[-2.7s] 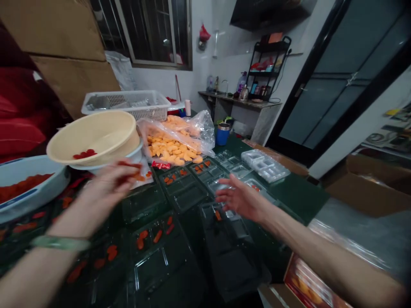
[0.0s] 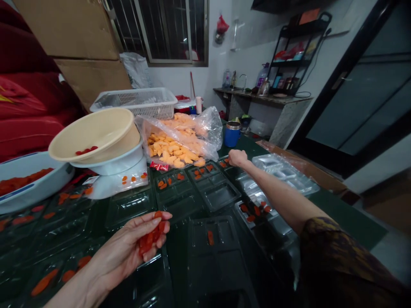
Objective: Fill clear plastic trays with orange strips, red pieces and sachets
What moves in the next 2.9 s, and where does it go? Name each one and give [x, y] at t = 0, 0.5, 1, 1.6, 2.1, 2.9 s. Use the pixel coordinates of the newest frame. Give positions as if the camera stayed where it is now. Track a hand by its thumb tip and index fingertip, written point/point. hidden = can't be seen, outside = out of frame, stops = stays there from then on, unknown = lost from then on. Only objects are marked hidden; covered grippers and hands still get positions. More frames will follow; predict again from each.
handful of orange strips: [151, 236] [144, 242] outside outside outside outside
left hand: [165, 224]/[169, 217] [157, 228]/[164, 218] outside outside outside outside
right hand: [229, 163]/[228, 161] [223, 162]/[220, 165] outside [242, 224]/[238, 203] [218, 238]/[227, 247] [192, 236]/[195, 222]

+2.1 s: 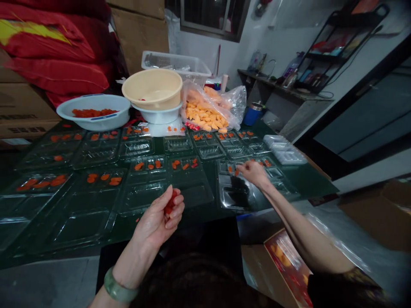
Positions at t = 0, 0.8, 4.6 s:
handful of orange strips: [171, 202] [187, 197] hidden
left hand: [174, 189]/[178, 194] [194, 181]/[192, 186] [53, 137]/[64, 138]
right hand: [237, 166]/[242, 171] [226, 157]/[226, 153] unknown

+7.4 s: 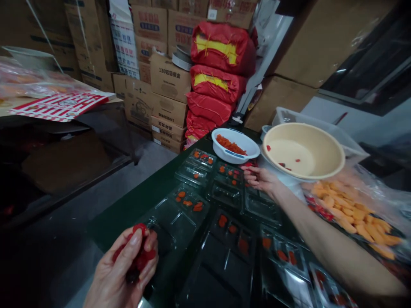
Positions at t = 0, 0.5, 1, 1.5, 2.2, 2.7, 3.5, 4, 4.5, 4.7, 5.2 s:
handful of red pieces: [137, 249] [149, 255] [150, 251] [146, 250] [148, 279] [157, 285] [164, 276] outside outside outside outside
left hand: [147, 234]/[145, 239] [159, 239]/[157, 248] [159, 235]/[159, 247] [154, 235]/[156, 247] [157, 259]/[155, 262] [166, 267]/[163, 269] [174, 257]/[169, 262] [149, 290]/[150, 298] outside outside outside
right hand: [248, 170]/[245, 170] [230, 159]/[229, 166] [206, 157]/[207, 157] [207, 158]/[205, 159] [246, 172]/[247, 175] [241, 167]/[241, 173] unknown

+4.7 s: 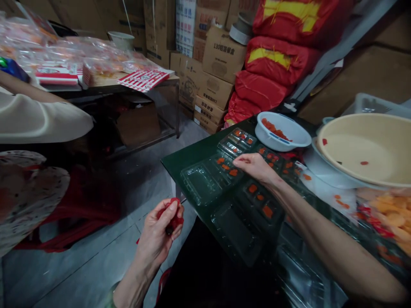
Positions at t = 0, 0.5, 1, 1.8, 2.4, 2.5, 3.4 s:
handful of red pieces: [173, 216] [177, 211] [189, 212] [258, 246] [242, 231] [243, 236] [253, 237]
left hand: [179, 202]/[178, 209] [182, 199]/[182, 205] [195, 201]/[193, 204] [271, 248]/[268, 257] [259, 221]/[249, 226] [257, 218]/[248, 224] [255, 223]/[257, 221]
right hand: [232, 162]/[233, 166] [239, 149]/[238, 149] [259, 167]/[260, 168] [275, 241]/[268, 243] [261, 195]/[267, 202] [266, 193]/[270, 202] [272, 200]/[263, 203]

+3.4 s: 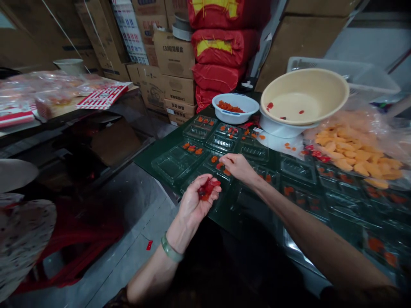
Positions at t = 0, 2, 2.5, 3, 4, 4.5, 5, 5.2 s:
handful of red pieces: [207, 188] [333, 249] [335, 228] [325, 211] [361, 204] [392, 255] [404, 284] [388, 274]
left hand: [207, 178]/[209, 177] [336, 228]/[338, 245] [345, 213]/[350, 216] [341, 196]/[329, 199] [369, 197]/[381, 201] [403, 244]/outside outside [408, 275]/outside
right hand: [223, 160]/[219, 166] [342, 246]/[327, 243] [378, 186]/[365, 190] unknown

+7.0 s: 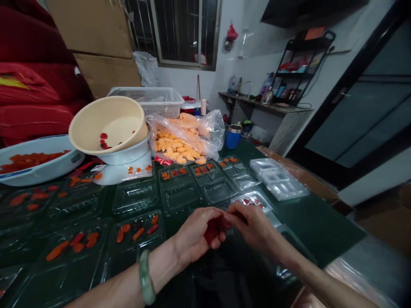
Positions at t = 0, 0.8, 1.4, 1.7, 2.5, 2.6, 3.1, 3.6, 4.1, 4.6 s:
handful of red pieces: [215, 227] [184, 222] [175, 229] [171, 218] [197, 210] [196, 211] [212, 183] [194, 193] [152, 201] [120, 219]
left hand: [222, 213]/[228, 217] [193, 205]/[197, 208] [184, 212]/[189, 216] [178, 204]/[185, 203] [193, 183]/[205, 200] [197, 184]/[204, 200] [220, 172]/[221, 175] [204, 180]/[204, 184] [164, 186]/[167, 189] [132, 199]/[135, 201]
right hand: [229, 211]/[229, 220] [238, 155]/[237, 156] [224, 158]/[227, 158] [230, 149]/[232, 152] [199, 209]/[194, 212] [202, 207]/[201, 215] [235, 158]/[235, 160] [229, 157]/[229, 156] [226, 160]/[228, 159] [223, 147]/[228, 150]

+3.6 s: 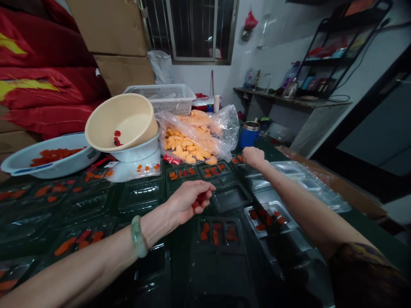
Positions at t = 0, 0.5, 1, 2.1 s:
handful of red pieces: [200, 199] [153, 207] [117, 225] [66, 302]
left hand: [212, 185]/[212, 189] [167, 190]/[170, 193] [132, 203]/[135, 205] [91, 260]/[98, 264]
right hand: [243, 158]/[243, 156] [239, 161]/[241, 159] [236, 147]/[242, 149] [235, 166]/[237, 169]

